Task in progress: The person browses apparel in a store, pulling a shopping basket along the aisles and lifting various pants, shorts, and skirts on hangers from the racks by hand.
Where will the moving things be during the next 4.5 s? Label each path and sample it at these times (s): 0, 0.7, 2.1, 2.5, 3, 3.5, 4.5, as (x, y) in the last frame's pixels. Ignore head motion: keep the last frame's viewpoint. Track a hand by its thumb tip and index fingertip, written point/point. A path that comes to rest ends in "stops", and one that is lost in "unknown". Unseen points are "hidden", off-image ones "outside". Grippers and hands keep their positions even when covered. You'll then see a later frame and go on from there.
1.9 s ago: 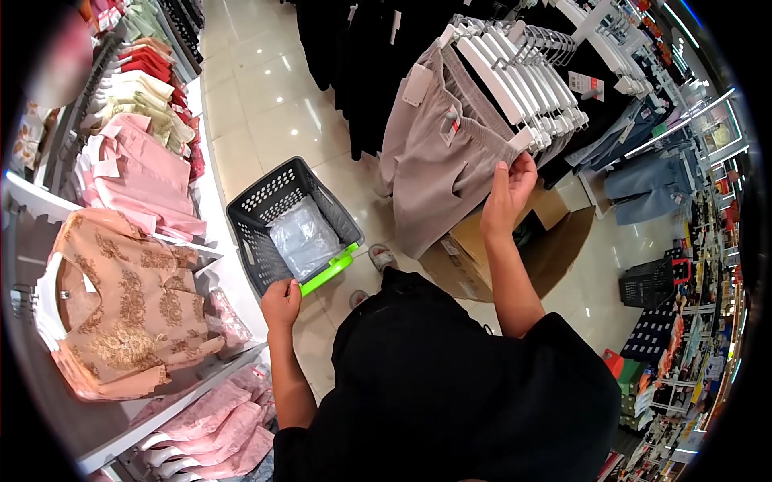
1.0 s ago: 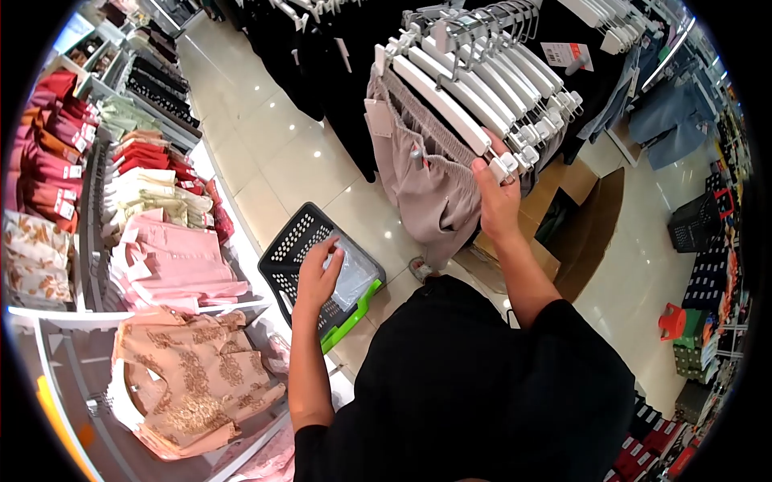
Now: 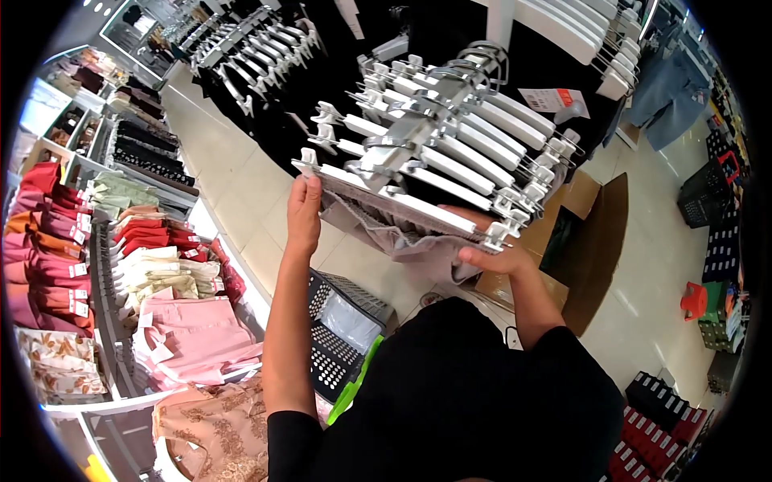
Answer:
grey pants on white clip hanger: (396, 231) (337, 343) (352, 380) (352, 379) (355, 378) (353, 375) (343, 328)
left hand: (312, 178)/(324, 181) (246, 324)/(258, 303) (287, 389)/(299, 378) (285, 389)/(299, 378) (286, 393)/(299, 377) (286, 391)/(297, 376) (365, 361)/(337, 337)
right hand: (462, 255)/(442, 212) (452, 402)/(380, 349) (409, 338)/(382, 337) (415, 330)/(385, 338) (411, 326)/(386, 329) (408, 318)/(378, 329) (414, 290)/(376, 300)

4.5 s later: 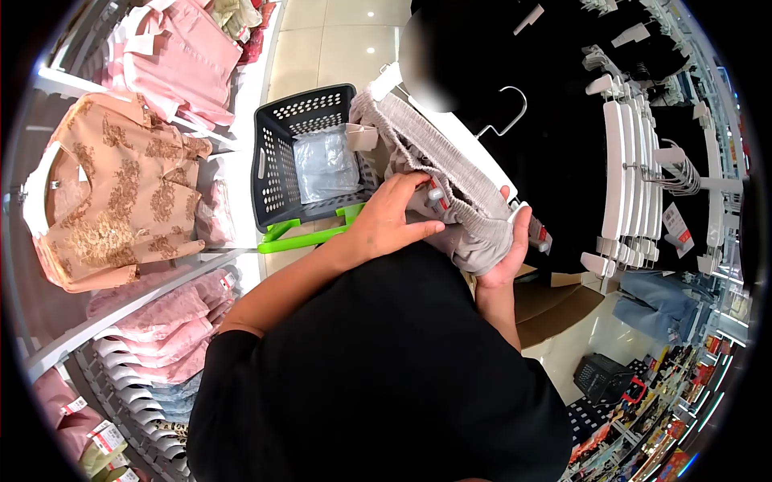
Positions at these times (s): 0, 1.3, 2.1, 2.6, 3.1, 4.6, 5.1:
grey pants on white clip hanger: (440, 175) (425, 167) (417, 165) (418, 178) (372, 174) (337, 171) (341, 168)
left hand: (437, 225)/(430, 176) (416, 205)/(404, 172) (417, 206)/(409, 178) (413, 206)/(403, 169) (355, 192)/(374, 182) (269, 220)/(328, 173) (277, 214)/(335, 171)

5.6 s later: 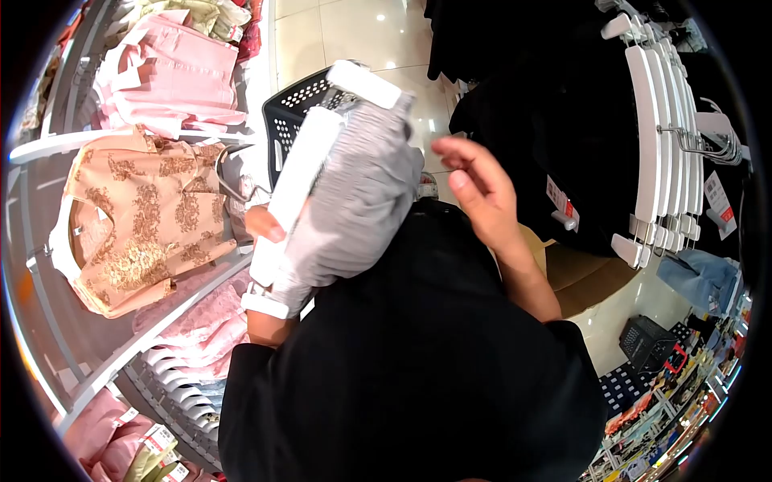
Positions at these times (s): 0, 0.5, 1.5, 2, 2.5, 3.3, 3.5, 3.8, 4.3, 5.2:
black shopping basket with green handle: (293, 120) (293, 120) (293, 120) (293, 120) (293, 120) (293, 120) (293, 120) (293, 120) (312, 152) (264, 160)
grey pants on white clip hanger: (347, 193) (409, 229) (405, 212) (387, 124) (470, 99) (558, 160) (549, 159) (529, 150) (527, 124) (527, 124)
left hand: (288, 239)/(324, 194) (374, 264)/(376, 249) (365, 255)/(393, 235) (377, 126)/(390, 91) (563, 175)/(578, 113) (662, 165)/(671, 161) (654, 158)/(663, 162) (615, 178)/(625, 124) (357, 238)/(346, 213) (328, 213)/(325, 210)
right hand: (451, 178)/(440, 147) (483, 217)/(472, 192) (500, 172)/(473, 160) (400, 239)/(409, 164) (539, 246)/(557, 184) (648, 262)/(642, 203) (645, 255)/(638, 201) (617, 238)/(613, 203) (545, 293)/(544, 296) (341, 220)/(341, 208)

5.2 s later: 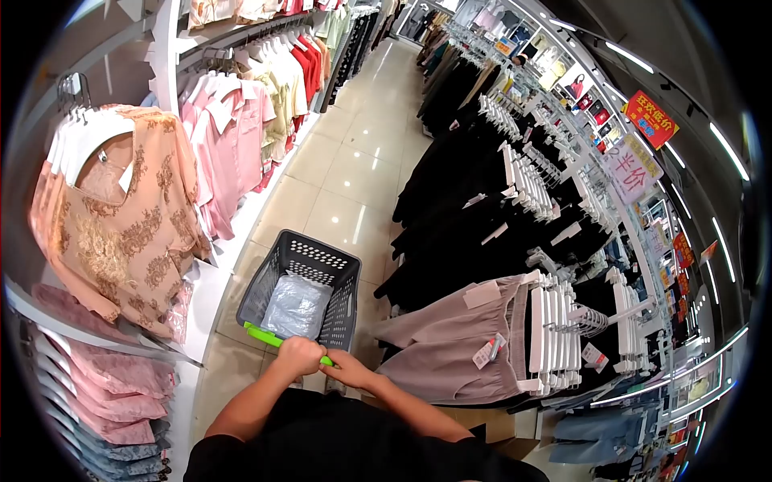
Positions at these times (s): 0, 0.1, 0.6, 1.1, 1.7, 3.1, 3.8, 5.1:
black shopping basket with green handle: (299, 295) (302, 291) (304, 276) (329, 250) (388, 212) (390, 158) (427, 149) (446, 161)
black pants on white clip hanger: (458, 199) (458, 199) (458, 199) (458, 199) (458, 199) (458, 199) (458, 199) (467, 177)
left hand: (319, 359)/(317, 357) (317, 353)/(317, 351) (317, 328)/(320, 325) (329, 298)/(328, 295) (364, 244)/(359, 240) (396, 203)/(387, 206) (434, 177)/(437, 174) (469, 150)/(473, 148)
right hand: (321, 369)/(321, 361) (323, 366)/(321, 350) (327, 340)/(327, 325) (334, 311)/(332, 299) (363, 256)/(363, 245) (390, 202)/(393, 202) (433, 190)/(432, 187) (497, 192)/(513, 201)

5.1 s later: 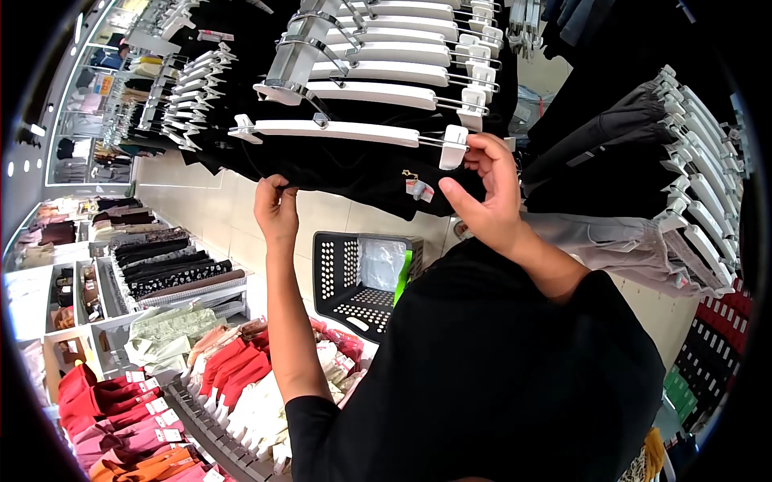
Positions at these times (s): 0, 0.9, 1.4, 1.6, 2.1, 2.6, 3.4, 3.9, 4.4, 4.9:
black pants on white clip hanger: (344, 169) (354, 183) (362, 205) (346, 223) (344, 277) (345, 263) (335, 261) (384, 223) (373, 215) (364, 218)
left hand: (291, 187)/(287, 184) (262, 126)/(276, 114) (235, 178)/(249, 160) (213, 213)/(230, 197) (237, 254)/(255, 263) (228, 242)/(250, 252) (219, 240)/(237, 252) (266, 234)/(287, 218) (279, 228)/(295, 220) (265, 236)/(280, 224)
right hand: (444, 186)/(470, 139) (427, 228)/(420, 192) (477, 181)/(441, 176) (460, 211)/(424, 194) (415, 348)/(400, 340) (420, 338)/(417, 333) (406, 337)/(394, 325) (421, 171)/(419, 172) (417, 160)/(416, 158) (405, 169)/(405, 168)

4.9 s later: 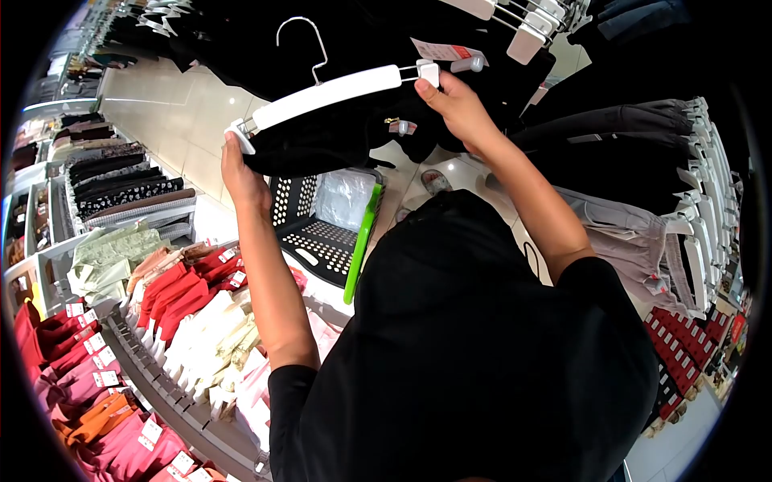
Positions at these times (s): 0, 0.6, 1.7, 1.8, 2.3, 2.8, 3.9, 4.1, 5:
black shopping basket with green handle: (326, 221) (326, 221) (295, 214) (286, 224) (262, 259) (231, 261) (173, 168) (168, 160) (151, 151)
black pants on white clip hanger: (344, 135) (348, 146) (405, 74) stops
left hand: (226, 134)/(246, 123) (184, 87)/(215, 66) (328, 256)/(339, 253) (336, 268)/(348, 271) (326, 278)/(334, 285) (272, 267)/(282, 273) (195, 208)/(204, 209) (188, 201)/(197, 202) (174, 180)/(181, 181)
right hand: (417, 81)/(413, 83) (478, 167)/(473, 132) (438, 195)/(446, 182) (416, 206)/(410, 188) (352, 245)/(325, 244) (304, 237)/(298, 233) (212, 181)/(211, 179) (202, 176)/(201, 172) (185, 162)/(181, 156)

